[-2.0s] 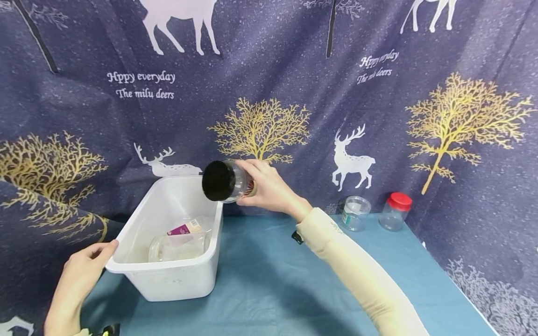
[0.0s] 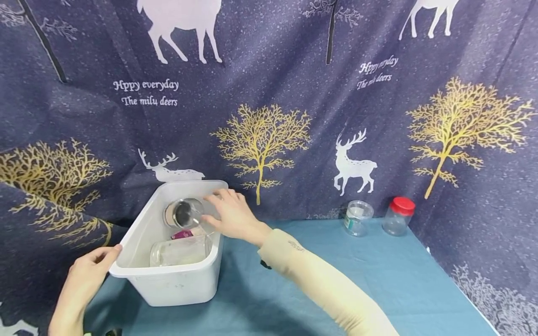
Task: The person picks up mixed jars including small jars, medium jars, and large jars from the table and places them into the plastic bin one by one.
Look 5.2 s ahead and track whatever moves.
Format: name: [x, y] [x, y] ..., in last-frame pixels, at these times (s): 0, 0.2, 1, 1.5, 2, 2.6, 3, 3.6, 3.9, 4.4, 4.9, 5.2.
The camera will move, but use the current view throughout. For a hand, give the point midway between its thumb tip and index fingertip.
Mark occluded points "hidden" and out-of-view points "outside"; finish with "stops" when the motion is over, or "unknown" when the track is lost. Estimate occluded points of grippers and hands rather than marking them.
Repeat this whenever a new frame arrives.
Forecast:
clear jar with teal label: [357, 218] [357, 218] [357, 218] [357, 218] [357, 218] [358, 217] [358, 218] [347, 218] [331, 217] [296, 212] [251, 201] [213, 208]
right hand: [201, 209] [219, 211] [299, 207] [343, 210] [368, 215] [365, 218] [362, 218] [350, 214] [333, 212] [297, 209] [249, 198] [211, 205]

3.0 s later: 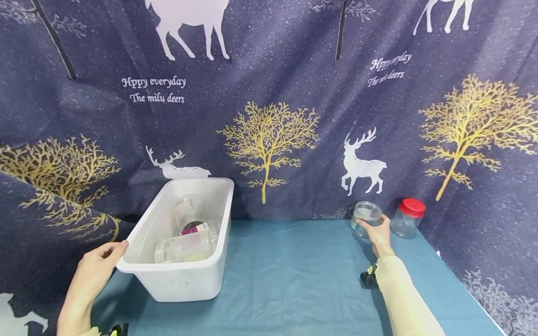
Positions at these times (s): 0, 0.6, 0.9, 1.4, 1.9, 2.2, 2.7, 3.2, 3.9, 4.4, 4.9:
clear jar with teal label: [366, 219] [354, 219] [338, 218] [303, 212] [257, 200] [218, 207] [189, 207] [177, 216] [178, 223] stops
right hand: [370, 219] [357, 215] [340, 212] [303, 209] [254, 197] [217, 203] [182, 205] [173, 222] [168, 212] [184, 209] [231, 224]

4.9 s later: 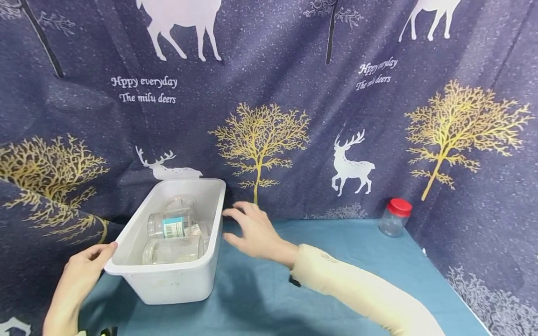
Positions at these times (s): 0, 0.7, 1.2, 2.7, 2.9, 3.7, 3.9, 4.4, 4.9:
clear jar with red lid: [395, 217] [395, 217] [395, 217] [396, 217] [396, 218] [393, 221] [391, 220] [381, 214] [356, 208]
right hand: [223, 224] [313, 227] [359, 222] [400, 219] [399, 219] [396, 223] [395, 222] [384, 216] [357, 210]

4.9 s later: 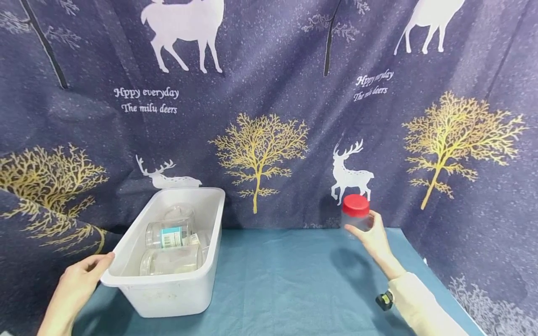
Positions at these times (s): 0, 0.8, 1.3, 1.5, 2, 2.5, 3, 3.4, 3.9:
clear jar with red lid: [356, 216] [284, 214] [241, 210] [222, 207] [195, 200] [184, 200] [190, 203] [194, 197] [198, 198]
right hand: [357, 218] [283, 218] [242, 213] [224, 211] [197, 200] [186, 200] [182, 196] [187, 198] [203, 207]

